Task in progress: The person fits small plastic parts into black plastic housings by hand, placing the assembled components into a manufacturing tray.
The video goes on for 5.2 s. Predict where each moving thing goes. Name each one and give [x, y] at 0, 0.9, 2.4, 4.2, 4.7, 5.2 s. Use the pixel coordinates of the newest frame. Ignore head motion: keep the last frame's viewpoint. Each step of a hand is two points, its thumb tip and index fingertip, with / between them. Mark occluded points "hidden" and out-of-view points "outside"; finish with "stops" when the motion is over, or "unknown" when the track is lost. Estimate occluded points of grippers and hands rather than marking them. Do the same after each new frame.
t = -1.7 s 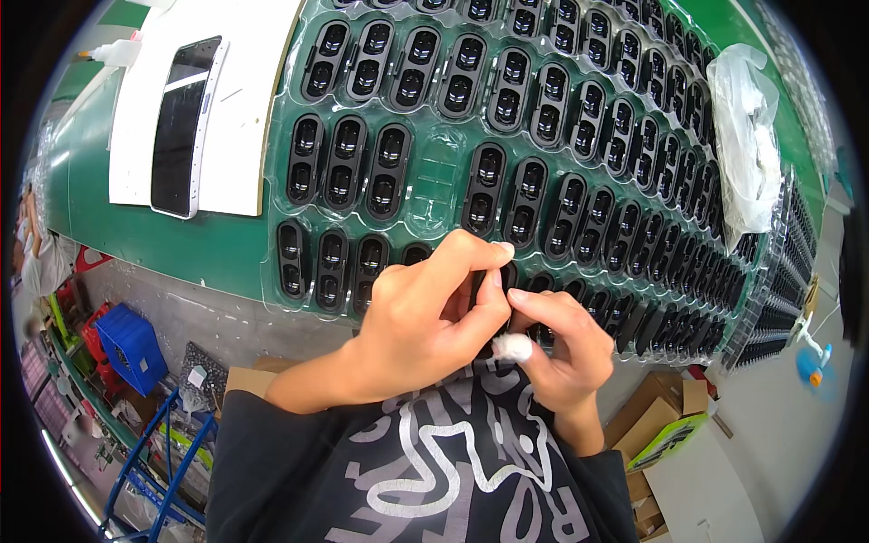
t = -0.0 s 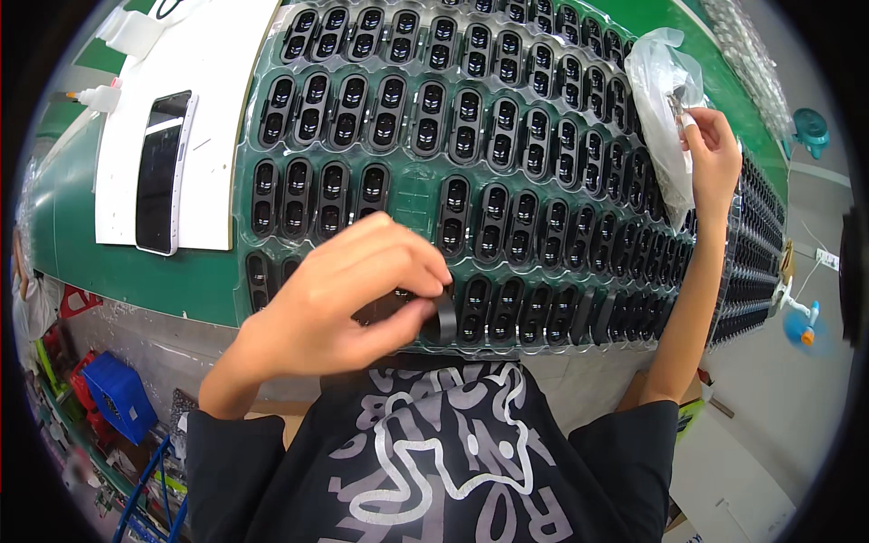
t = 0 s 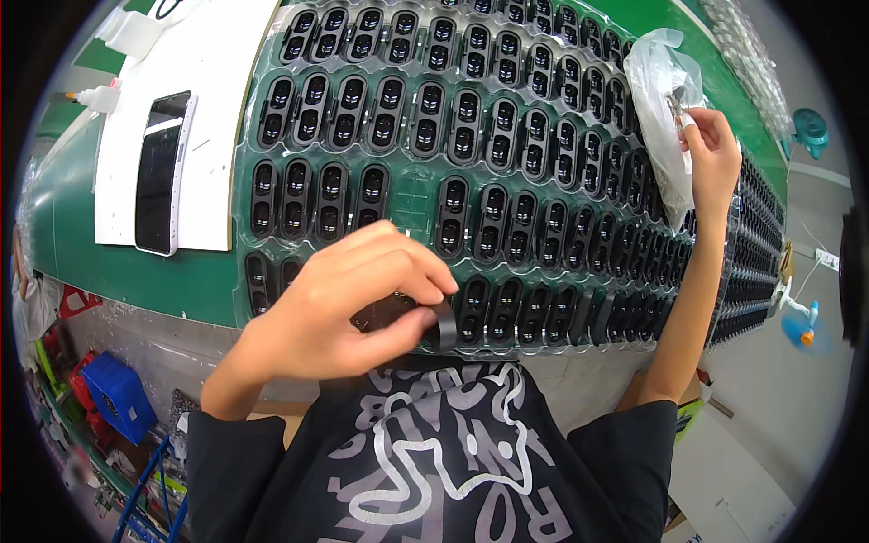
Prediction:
black oval plastic housing: [414, 315] [472, 334] [448, 290] [454, 292] stops
left hand: [403, 301]/[420, 295] [470, 333]/[529, 267] [434, 264]/[440, 239] unknown
right hand: [689, 123]/[687, 113] [515, 300]/[521, 280] [460, 355]/[456, 342] [458, 346]/[464, 330] stops

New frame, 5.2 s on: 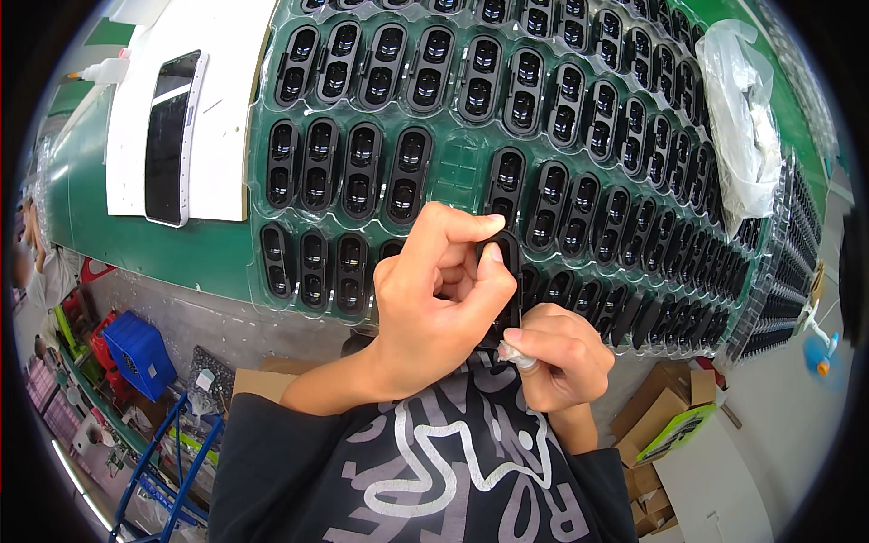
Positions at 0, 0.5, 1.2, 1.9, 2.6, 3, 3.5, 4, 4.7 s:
black oval plastic housing: [501, 285] [501, 286] [502, 294] [451, 225] hidden hidden [457, 179] stops
black oval plastic housing: [504, 191] [504, 191] [504, 191] [504, 191] [504, 191] [497, 244] [484, 319] [505, 279] [502, 273]
left hand: [494, 252]/[488, 226] [493, 251]/[488, 226] [499, 272]/[507, 247] [448, 205]/[445, 188] [478, 154]/[488, 147] [495, 209]/[510, 202] [459, 289]/[495, 288] [504, 266]/[492, 210] [500, 243]/[503, 211]
right hand: [503, 343]/[511, 330] [501, 339]/[512, 325] [499, 336]/[523, 295] [720, 217]/[739, 182] [733, 101]/[732, 95] [744, 108]/[746, 100] [765, 123]/[752, 103] [756, 194]/[763, 182] [506, 347]/[514, 324]

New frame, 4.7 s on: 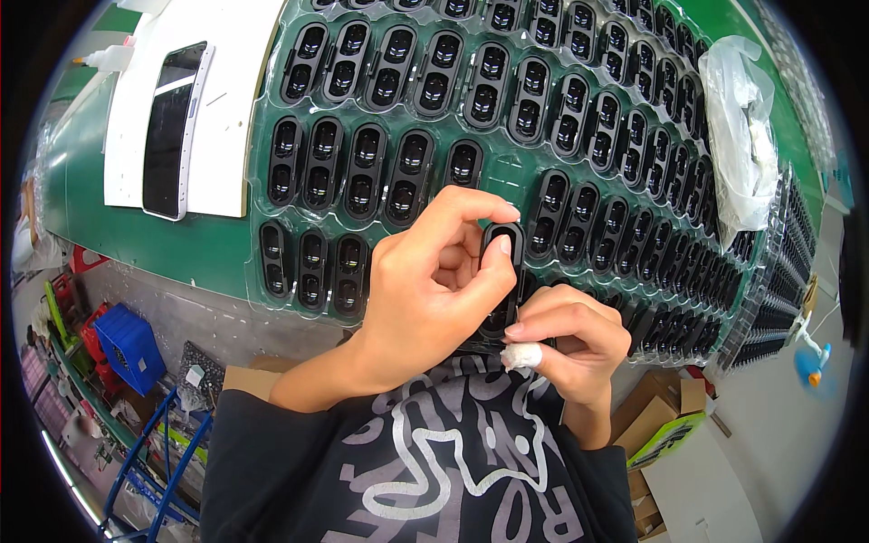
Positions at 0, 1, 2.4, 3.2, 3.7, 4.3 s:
black oval plastic housing: [500, 278] [497, 279] [513, 300] hidden hidden hidden
left hand: [499, 249]/[503, 217] [491, 252]/[489, 216] [514, 288]/[523, 256] [515, 155]/[521, 140] [537, 208]/[559, 198] [535, 260]/[553, 253]
right hand: [502, 352]/[511, 330] [503, 335]/[515, 320] [509, 328]/[545, 291] [770, 152]/[767, 131] [734, 122]/[733, 113] [739, 128]/[738, 118]

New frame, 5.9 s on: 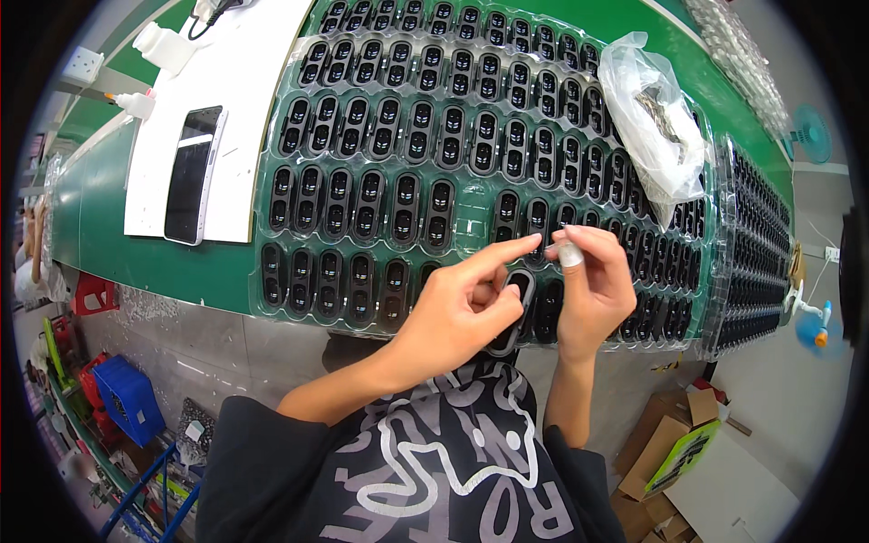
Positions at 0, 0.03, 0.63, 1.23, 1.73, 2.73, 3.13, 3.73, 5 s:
black oval plastic housing: [511, 312] [511, 314] [487, 296] [464, 275] [463, 273] [466, 285] hidden hidden [472, 213]
black oval plastic housing: [505, 224] [505, 224] [505, 224] [505, 224] [505, 224] [505, 224] [505, 224] [505, 224] [508, 330]
small thin metal pin: [550, 246] [546, 242] [534, 254] hidden hidden hidden hidden hidden hidden
left hand: [508, 297]/[531, 243] [511, 300]/[533, 246] [495, 279]/[510, 251] [461, 248]/[460, 233] [461, 248]/[458, 228] [472, 255]/[469, 244] [486, 188]/[486, 174] [487, 248]/[506, 238] [493, 330]/[503, 314]
right hand: [560, 247]/[567, 230] [553, 248]/[560, 232] [523, 267]/[540, 242] [484, 323]/[483, 311] [480, 315]/[482, 299] [501, 302]/[507, 262] [653, 118]/[646, 105] [652, 122]/[650, 114] [541, 277]/[544, 261]

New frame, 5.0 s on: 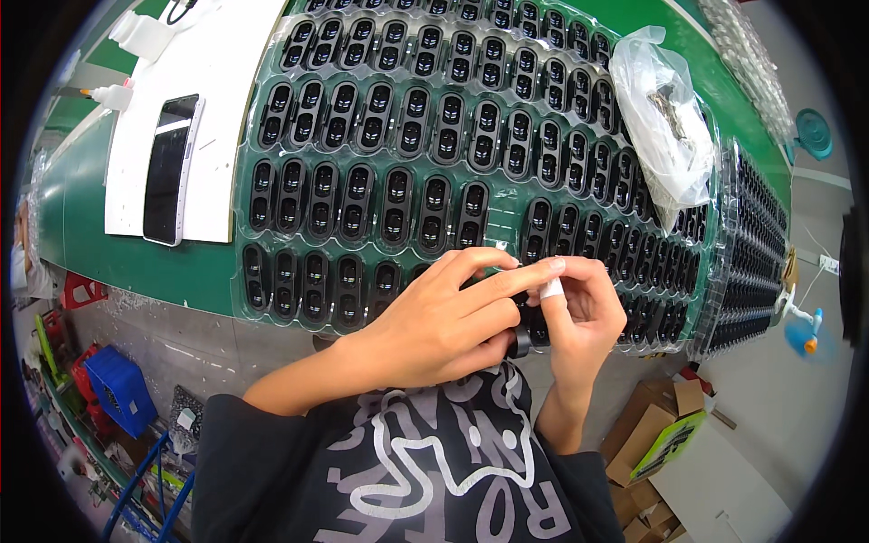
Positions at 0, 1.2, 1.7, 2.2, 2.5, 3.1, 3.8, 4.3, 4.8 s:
black oval plastic housing: [505, 339] [461, 277] stops
left hand: [488, 335]/[500, 322] [457, 249]/[460, 227] unknown
right hand: [540, 281]/[545, 265] [476, 337]/[479, 318] [468, 340]/[474, 322] [471, 336]/[474, 322] [470, 338]/[474, 322] [472, 324]/[479, 310] stops

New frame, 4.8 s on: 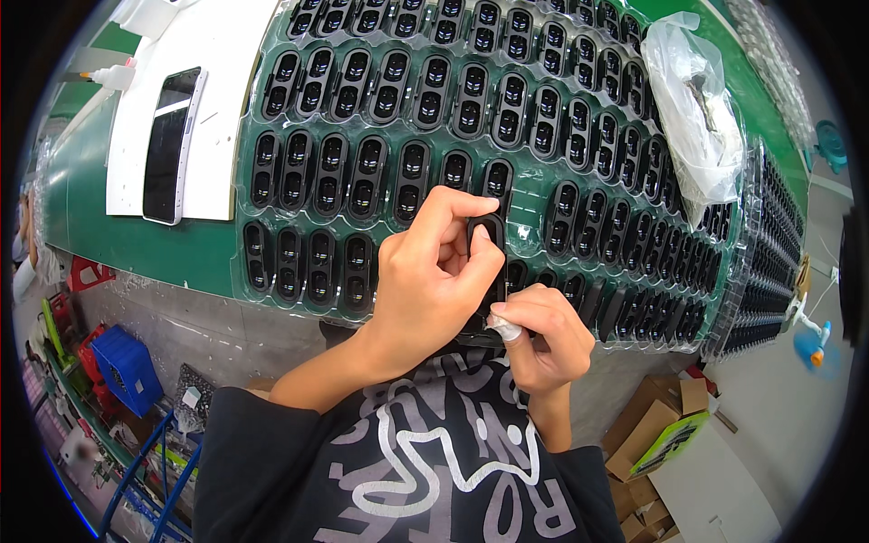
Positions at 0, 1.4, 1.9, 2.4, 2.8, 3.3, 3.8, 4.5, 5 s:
black oval plastic housing: [486, 266] [488, 269] [488, 269] [492, 270] [501, 282] [504, 289] hidden hidden hidden
right hand: [495, 313]/[502, 302] [493, 320]/[501, 306] [494, 317]/[502, 305] [490, 314]/[501, 302] [496, 307]/[515, 292] [575, 296]/[604, 247] [690, 107]/[685, 90] [679, 80]/[676, 78] [699, 92]/[698, 88]

